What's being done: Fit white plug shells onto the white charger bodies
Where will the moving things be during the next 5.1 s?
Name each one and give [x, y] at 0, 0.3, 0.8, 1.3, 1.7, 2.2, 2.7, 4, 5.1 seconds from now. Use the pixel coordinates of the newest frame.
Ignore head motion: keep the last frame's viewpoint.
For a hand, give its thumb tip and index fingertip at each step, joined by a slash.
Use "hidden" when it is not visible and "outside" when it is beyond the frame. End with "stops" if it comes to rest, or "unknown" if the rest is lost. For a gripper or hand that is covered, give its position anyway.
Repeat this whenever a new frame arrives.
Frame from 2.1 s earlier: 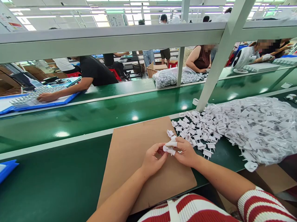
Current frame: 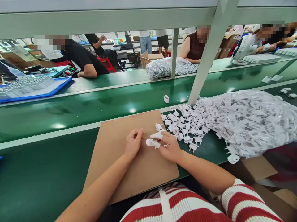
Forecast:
white two-pin plug shell: [150, 142] [151, 145] [159, 131] [149, 140] [135, 147] [132, 150] [131, 151] [137, 148] [132, 111]
white charger body: [166, 99] [166, 99] [160, 101] [146, 143] [142, 147] [140, 149] [139, 150] [136, 150] [131, 115]
left hand: [144, 129]/[143, 133] [155, 109]/[152, 99] [161, 105]/[158, 102] [158, 143]/[152, 139] [154, 148]/[154, 144] [153, 147]/[153, 146] [153, 148]/[153, 145] [153, 144]/[149, 145] [138, 115]/[135, 113]
right hand: [154, 143]/[150, 138] [156, 145]/[148, 143] [156, 133]/[156, 127] [156, 137]/[155, 130] [154, 142]/[148, 137] [153, 144]/[145, 139] [153, 143]/[146, 141] [154, 139]/[153, 124] [158, 137]/[155, 127]

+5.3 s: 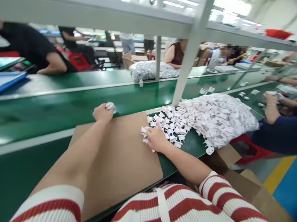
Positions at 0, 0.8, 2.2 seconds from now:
white two-pin plug shell: [110, 105] [105, 118] [105, 118]
white charger body: [109, 107] [110, 121] [110, 121]
left hand: [116, 107]/[109, 107] [136, 125]/[129, 115] [150, 142]/[148, 134]
right hand: [145, 140]/[142, 131] [144, 139]/[142, 133] [188, 150]/[203, 142]

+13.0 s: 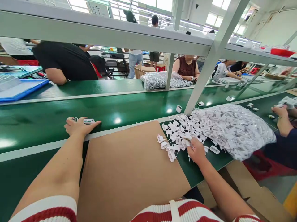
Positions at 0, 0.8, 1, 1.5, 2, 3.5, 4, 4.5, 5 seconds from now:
white two-pin plug shell: [187, 140] [183, 142] [167, 147] [154, 151] [153, 149] [145, 160] [145, 161] [148, 159] [104, 120]
white charger body: [89, 121] [143, 139] [146, 142] [152, 154] [155, 153] [150, 158] [149, 159] [148, 159] [108, 122]
white charger body: [74, 120] [141, 134] [140, 136] stops
left hand: [100, 123]/[87, 121] [150, 143]/[146, 140] [151, 148]/[147, 143] [153, 164]/[151, 148] [155, 160]/[151, 152] [156, 160]/[156, 156] [156, 160]/[156, 158] [157, 160]/[155, 159] [115, 123]/[108, 124]
right hand: [189, 145]/[188, 145] [181, 147]/[179, 131] [166, 155]/[166, 139] [157, 153]/[154, 142] [159, 148]/[156, 141] [156, 155]/[150, 151] [156, 154]/[149, 152] [157, 154]/[152, 153] [166, 142]/[161, 138]

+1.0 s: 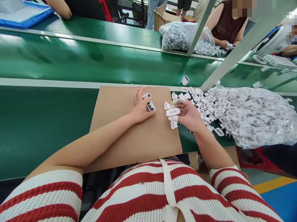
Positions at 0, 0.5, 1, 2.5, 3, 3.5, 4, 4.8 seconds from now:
white two-pin plug shell: [173, 112] [158, 112] [158, 110] [147, 118] [147, 118] [150, 119] [112, 69] [95, 67]
white charger body: [151, 107] [155, 119] [158, 118] [152, 120] [151, 121] [150, 120] [116, 74] [99, 72]
white charger body: [185, 80] [185, 80] [185, 80] [185, 80] [185, 80] [185, 80] [185, 80] [123, 72]
left hand: [155, 112]/[152, 106] [154, 125]/[155, 111] [156, 122]/[154, 114] [157, 122]/[158, 119] [157, 123]/[157, 121] [158, 123]/[157, 122] [122, 76]/[115, 75] [131, 79]/[124, 69]
right hand: [169, 120]/[173, 105] [160, 116]/[160, 106] [163, 112]/[162, 106] [159, 118]/[153, 113] [158, 118]/[152, 113] [159, 118]/[155, 115] [171, 110]/[167, 106] [167, 105]/[164, 103]

